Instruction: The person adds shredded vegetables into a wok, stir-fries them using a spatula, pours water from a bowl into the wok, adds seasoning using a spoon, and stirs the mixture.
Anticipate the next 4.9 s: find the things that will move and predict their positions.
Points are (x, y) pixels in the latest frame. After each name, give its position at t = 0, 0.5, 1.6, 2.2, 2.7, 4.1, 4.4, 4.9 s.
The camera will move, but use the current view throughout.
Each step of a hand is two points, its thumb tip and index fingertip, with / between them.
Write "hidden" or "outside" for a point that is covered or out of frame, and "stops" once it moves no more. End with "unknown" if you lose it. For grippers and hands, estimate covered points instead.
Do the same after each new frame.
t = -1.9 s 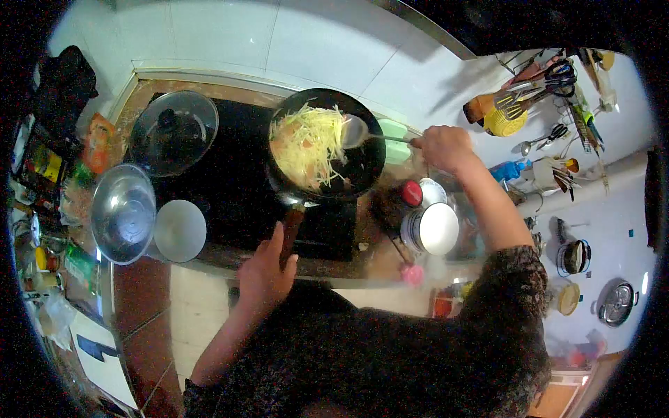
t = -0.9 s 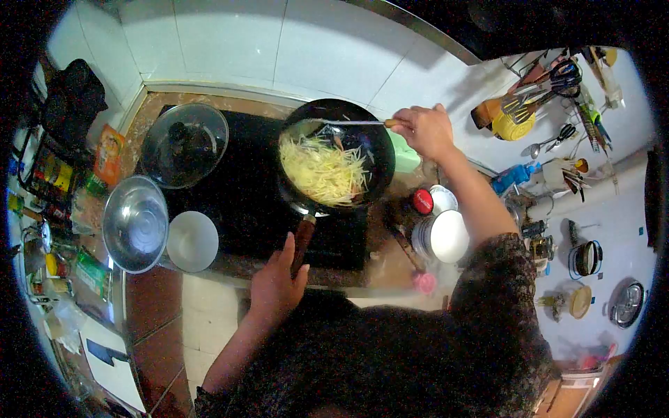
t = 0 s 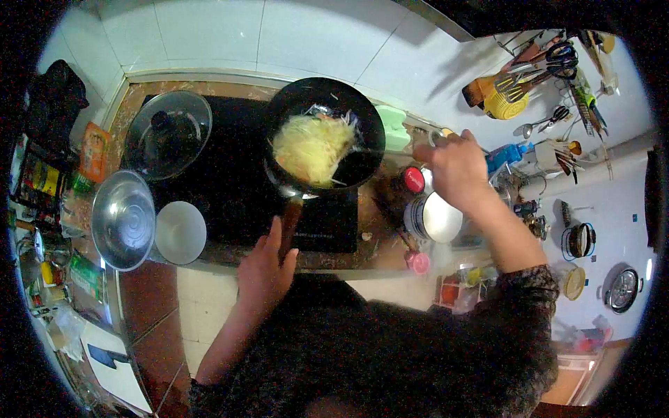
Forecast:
metal spatula with wooden grip: (378, 152) (373, 158) (372, 139) (378, 131) (364, 162) (397, 134) (362, 105) (378, 131)
shredded vegetables: (311, 148) (301, 134) (301, 132) (301, 154) (301, 147) (301, 145) (301, 142) (321, 159)
right hand: (437, 166)/(428, 157) (427, 165)/(425, 160) (400, 152)/(416, 159) (429, 145)/(437, 136) (391, 156)/(409, 171) (427, 139)/(433, 136) (397, 109)/(411, 109) (425, 139)/(427, 129)

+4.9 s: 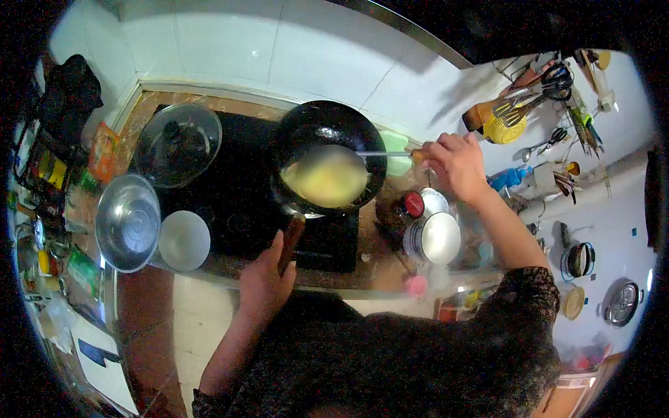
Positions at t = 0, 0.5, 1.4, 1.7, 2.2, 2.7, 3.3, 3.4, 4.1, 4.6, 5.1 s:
metal spatula with wooden grip: (380, 154) (372, 151) (395, 156) (372, 171) (388, 157) (399, 141) (384, 140) (384, 138) (370, 158) (377, 164) (399, 164)
shredded vegetables: (326, 179) (332, 181) (318, 156) (319, 151) (316, 153) (315, 153) (311, 154) (310, 154) (309, 150) (307, 160) (308, 168)
right hand: (425, 162)/(426, 152) (397, 152)/(400, 143) (440, 170)/(436, 165) (414, 179)/(417, 177) (430, 160)/(432, 156) (432, 131)/(431, 129) (421, 133)/(423, 129) (423, 132)/(425, 126) (395, 162)/(401, 174) (411, 178)/(425, 177) (421, 148)/(440, 149)

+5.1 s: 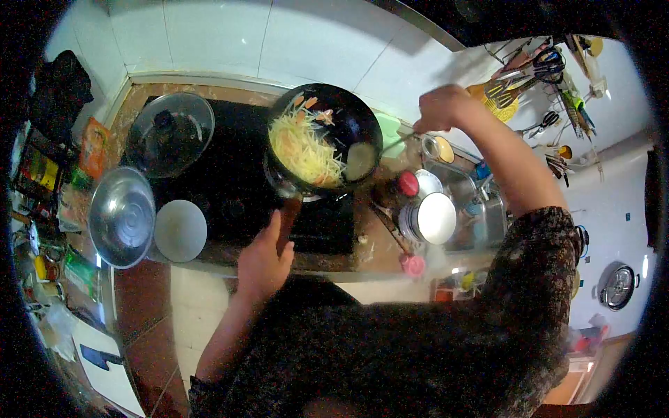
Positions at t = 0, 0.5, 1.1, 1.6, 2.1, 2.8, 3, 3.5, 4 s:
metal spatula with wooden grip: (395, 143) (362, 153) (378, 145) (398, 129) (347, 105) (346, 112) (351, 135) (407, 159) (389, 128)
shredded vegetables: (304, 149) (308, 124) (309, 140) (308, 145) (307, 145) (316, 155) (322, 157) (323, 152) (324, 148)
right hand: (416, 127)/(435, 128) (388, 165)/(395, 174) (409, 159)/(427, 159) (429, 139)/(442, 133) (387, 114)/(396, 111) (387, 122)/(394, 120) (397, 141)/(394, 135) (459, 167)/(445, 154) (428, 160)/(420, 143)

